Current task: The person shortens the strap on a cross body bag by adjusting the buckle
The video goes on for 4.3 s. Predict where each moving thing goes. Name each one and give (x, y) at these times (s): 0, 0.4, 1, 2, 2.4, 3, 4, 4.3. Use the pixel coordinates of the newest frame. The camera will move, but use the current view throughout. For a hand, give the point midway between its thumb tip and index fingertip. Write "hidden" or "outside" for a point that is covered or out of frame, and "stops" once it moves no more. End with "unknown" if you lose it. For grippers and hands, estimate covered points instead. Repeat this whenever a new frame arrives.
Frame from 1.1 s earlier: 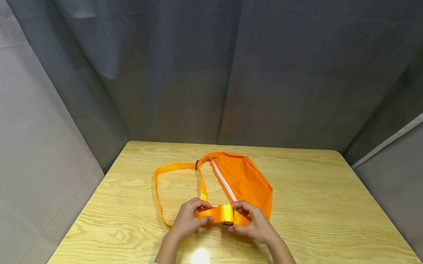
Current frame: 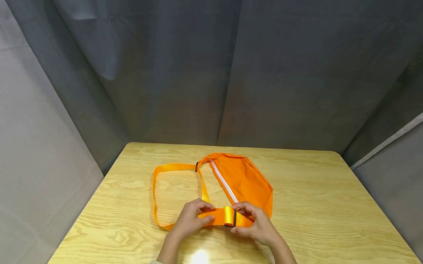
left hand: (220, 211) (217, 213) (225, 214) (218, 212) (230, 214) (220, 212) (223, 202) (210, 180)
right hand: (237, 217) (238, 217) (236, 218) (239, 218) (239, 217) (242, 219) (250, 218) (241, 217)

